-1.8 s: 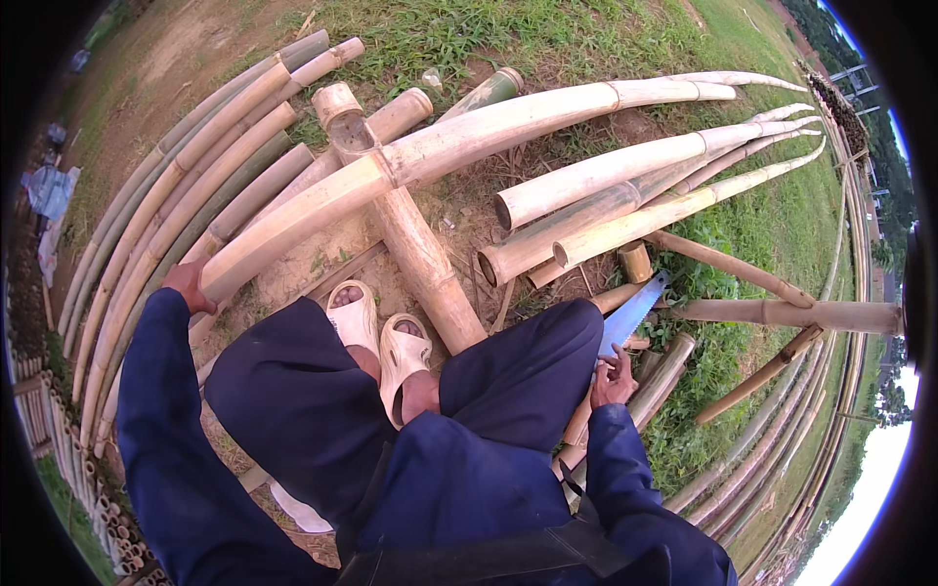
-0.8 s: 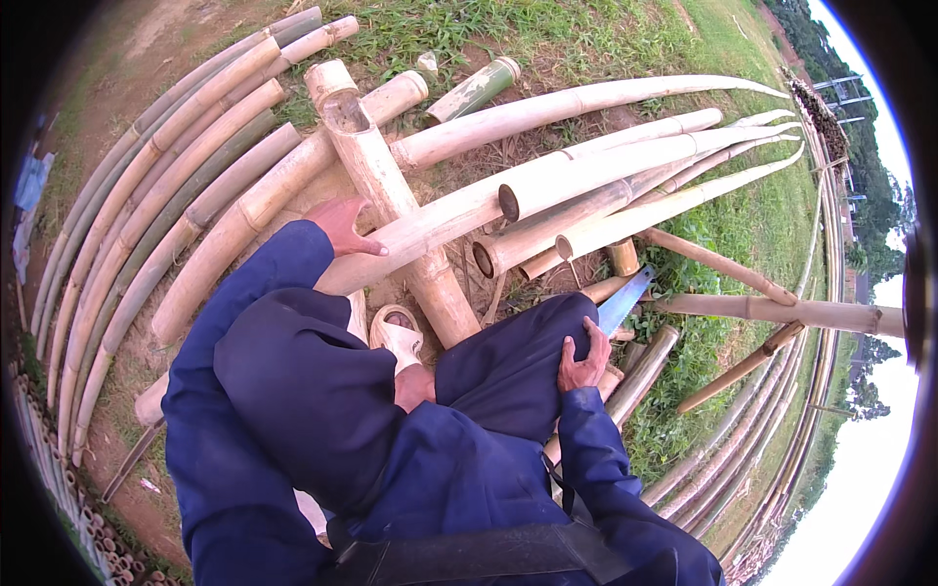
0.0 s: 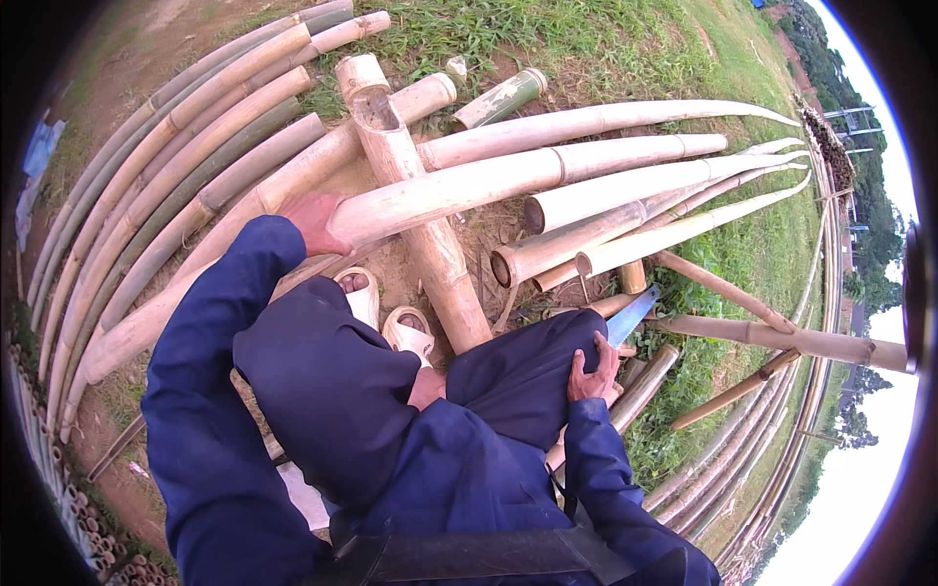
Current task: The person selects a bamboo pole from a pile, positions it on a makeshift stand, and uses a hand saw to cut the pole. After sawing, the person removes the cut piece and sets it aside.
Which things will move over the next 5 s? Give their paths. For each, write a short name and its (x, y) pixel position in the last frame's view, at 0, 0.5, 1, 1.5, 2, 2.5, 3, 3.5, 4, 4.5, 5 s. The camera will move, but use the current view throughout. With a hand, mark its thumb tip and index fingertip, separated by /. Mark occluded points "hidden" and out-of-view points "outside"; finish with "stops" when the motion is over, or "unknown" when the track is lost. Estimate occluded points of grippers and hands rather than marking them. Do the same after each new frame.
thick pale bamboo pole: (344, 224) (271, 243) (243, 260) (231, 263) (182, 247) (231, 243) (175, 273) (158, 269) stops
thin split bamboo strip: (125, 439) (125, 439) (125, 439) (125, 439) (125, 439) (125, 439) (125, 439) (185, 374) (154, 417) (94, 472) (61, 430)
left hand: (345, 254)/(336, 211) (155, 348)/(138, 293) (264, 285)/(241, 226) (251, 285)/(239, 234) (144, 333)/(108, 310) (226, 269)/(220, 272) (247, 333)/(232, 351) (240, 324)/(252, 327) (228, 351)/(241, 336) (200, 335)/(216, 328) (158, 267)/(168, 271)
right hand: (579, 353)/(597, 333) (556, 307)/(575, 276) (524, 201)/(520, 138) (502, 184)/(481, 140) (267, 230)/(231, 173) (403, 230)/(380, 153) (410, 213)/(393, 167) (344, 208)/(320, 159) (357, 280)/(337, 260) (377, 257)/(347, 247) (367, 257)/(331, 233)

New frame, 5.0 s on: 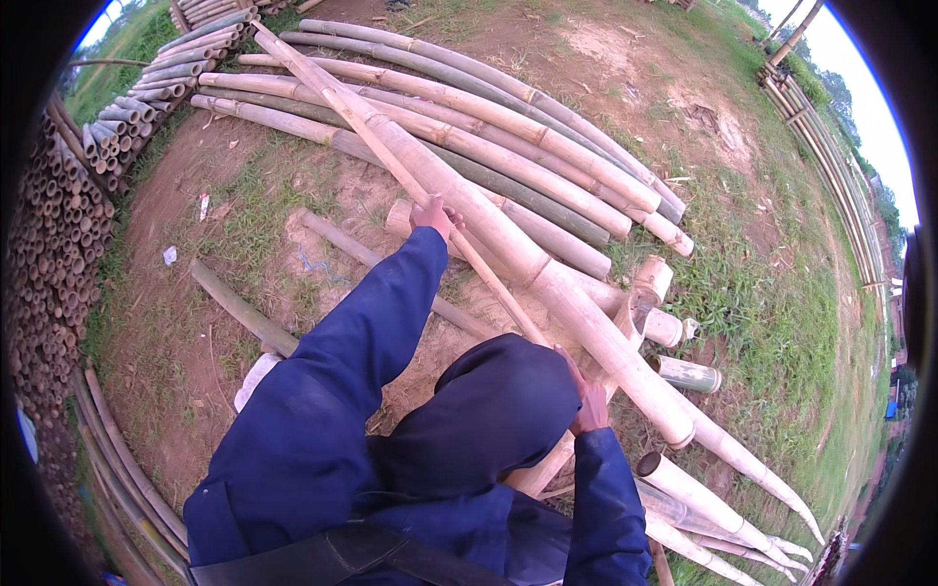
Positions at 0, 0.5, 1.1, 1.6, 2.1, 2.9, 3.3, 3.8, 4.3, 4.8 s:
thick pale bamboo pole: (462, 198) (466, 195) (522, 229) (539, 267) (511, 250) (427, 244) (481, 286) (509, 295) (538, 324) (509, 305)
thin split bamboo strip: (403, 176) (414, 159) (535, 214) (592, 224) (518, 189) (441, 224) (538, 272) (571, 316) (586, 377) (578, 352)
hand saw with orange handle: (606, 556) (606, 556) (606, 556) (606, 556) (606, 556) (606, 556) (606, 556) (606, 556) (570, 578) (577, 570)
left hand: (437, 191)/(436, 201) (430, 175)/(432, 182) (462, 188)/(433, 164) (496, 272)/(534, 225) (487, 263)/(524, 233) (472, 297)/(487, 261) (467, 301)/(496, 259) (476, 306)/(503, 268) (485, 306)/(510, 270) (474, 297)/(505, 262)
right hand: (555, 381)/(559, 345) (557, 348)/(565, 316) (583, 347)/(596, 324) (585, 327)/(599, 309) (581, 352)/(604, 309) (582, 362)/(595, 324) (579, 358)/(588, 316) (577, 492)/(622, 477) (491, 562)/(499, 562) (474, 548)/(481, 547)

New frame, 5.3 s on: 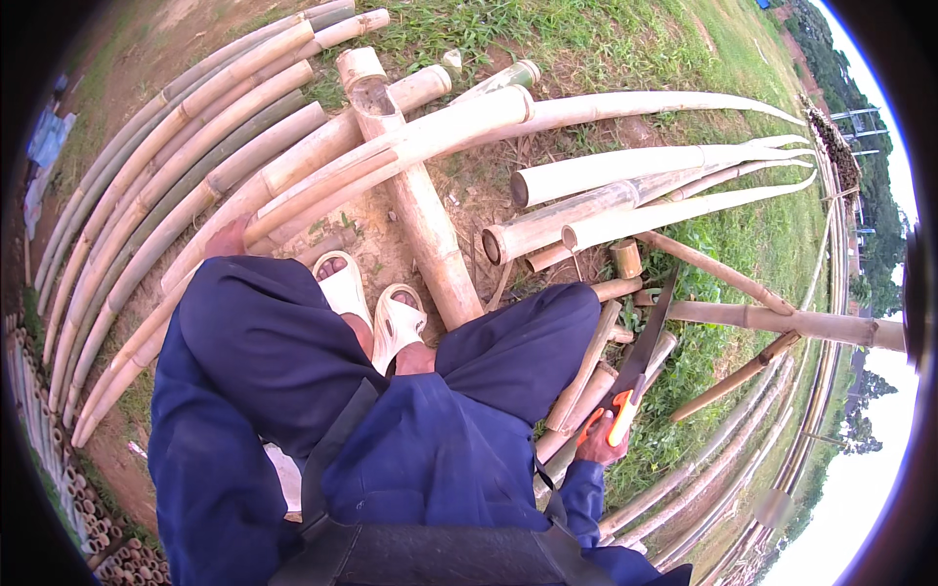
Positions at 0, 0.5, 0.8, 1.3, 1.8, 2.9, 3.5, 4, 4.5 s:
thick pale bamboo pole: (264, 239) (262, 237) (251, 253) (252, 255) (250, 255) (253, 259) (255, 247) (236, 245) (247, 240)
thin split bamboo strip: (249, 236) (246, 230) (230, 247) (232, 247) (231, 248) (232, 249) (225, 248) (165, 236) (165, 236)
hand saw with orange handle: (635, 366) (486, 229) (399, 203) (365, 189) (365, 183) (398, 228) (367, 183) (367, 179) (391, 218)
left hand: (266, 262)/(251, 212) (264, 254)/(249, 210) (250, 271)/(236, 228) (249, 272)/(237, 231) (250, 273)/(238, 231) (250, 279)/(238, 237) (251, 260)/(234, 227) (337, 203)/(314, 159) (348, 208)/(333, 168)
right hand: (607, 413)/(612, 409) (514, 313)/(520, 306) (451, 281)/(458, 267) (418, 273)/(424, 262) (418, 266)/(423, 261) (447, 318)/(446, 305) (420, 254)/(420, 247) (421, 257)/(421, 248) (436, 306)/(437, 296)

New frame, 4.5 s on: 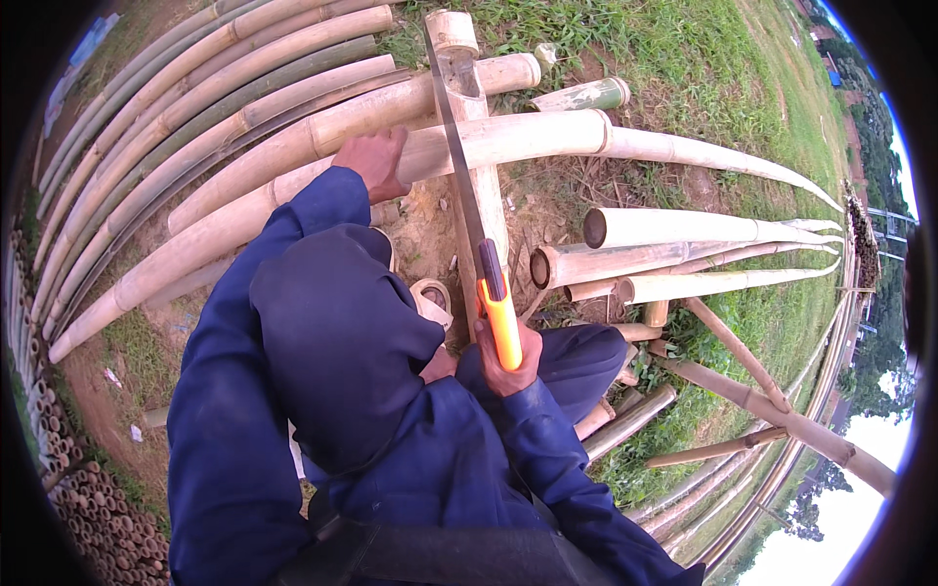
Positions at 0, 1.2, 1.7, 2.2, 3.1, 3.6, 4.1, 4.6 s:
hand saw with orange handle: (482, 246) (502, 317) (503, 319) (505, 317) (482, 275) (484, 216) (478, 231) (485, 257)
right hand: (480, 327)/(483, 317) (501, 388)/(505, 364) (503, 391)/(508, 366) (505, 383)/(509, 362) (483, 354)/(486, 339) (478, 312)/(481, 303) (481, 325)/(484, 315) (482, 348)/(488, 336)

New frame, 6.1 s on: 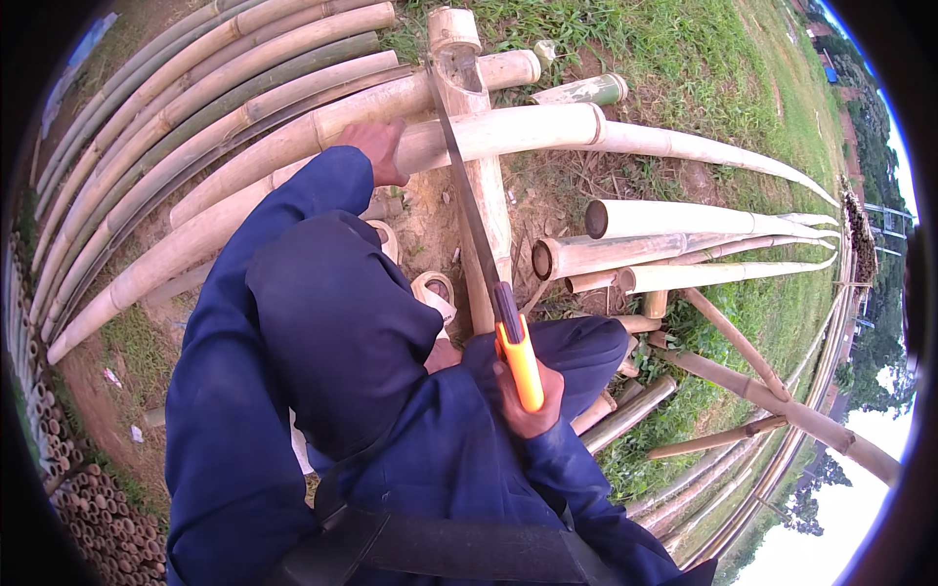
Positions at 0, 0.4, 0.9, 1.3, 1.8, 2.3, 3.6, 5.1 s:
hand saw with orange handle: (498, 286) (482, 195) (489, 225) (477, 186) (475, 183) (484, 219) (485, 217) (487, 240)
left hand: (403, 180)/(395, 138) (404, 172)/(399, 128) (409, 172)/(400, 134) (409, 180)/(401, 141) (405, 174)/(398, 136) (405, 172)/(398, 133) (400, 168)/(399, 127) (400, 155)/(392, 113)
right hand: (500, 363)/(505, 343) (478, 292)/(482, 285) (490, 319)/(495, 311) (477, 284)/(480, 272) (479, 283)/(483, 274) (487, 315)/(491, 306) (493, 310)/(496, 302) (488, 315)/(492, 310)

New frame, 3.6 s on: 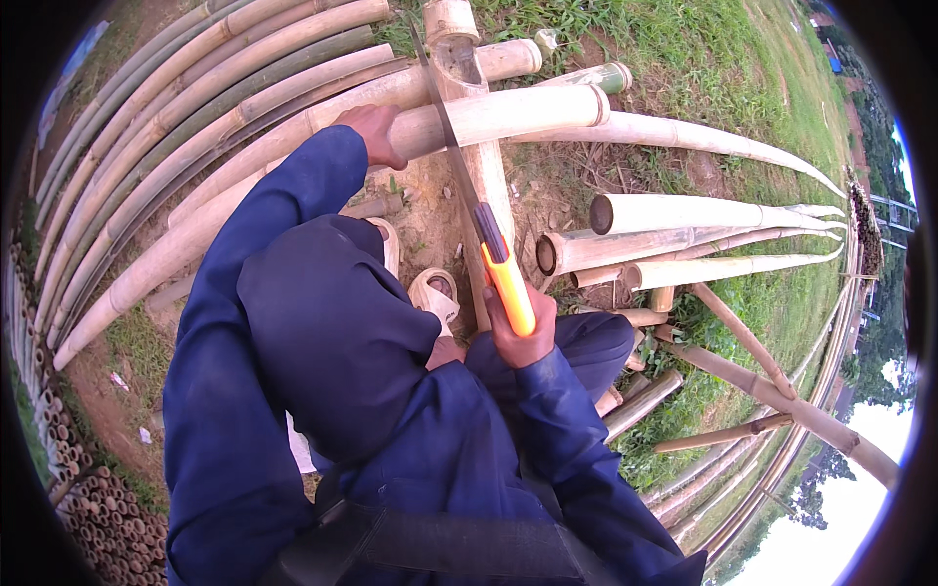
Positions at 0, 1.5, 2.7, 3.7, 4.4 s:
thick pale bamboo pole: (265, 170) (262, 167) (266, 199) (262, 189) (267, 182)
hand saw with orange handle: (479, 212) (482, 236) (505, 327) (499, 292) (472, 233)
right hand: (491, 308)/(494, 300) (486, 313)/(491, 308) (509, 392)/(515, 371) (503, 352)/(507, 336) (478, 319)/(483, 303)

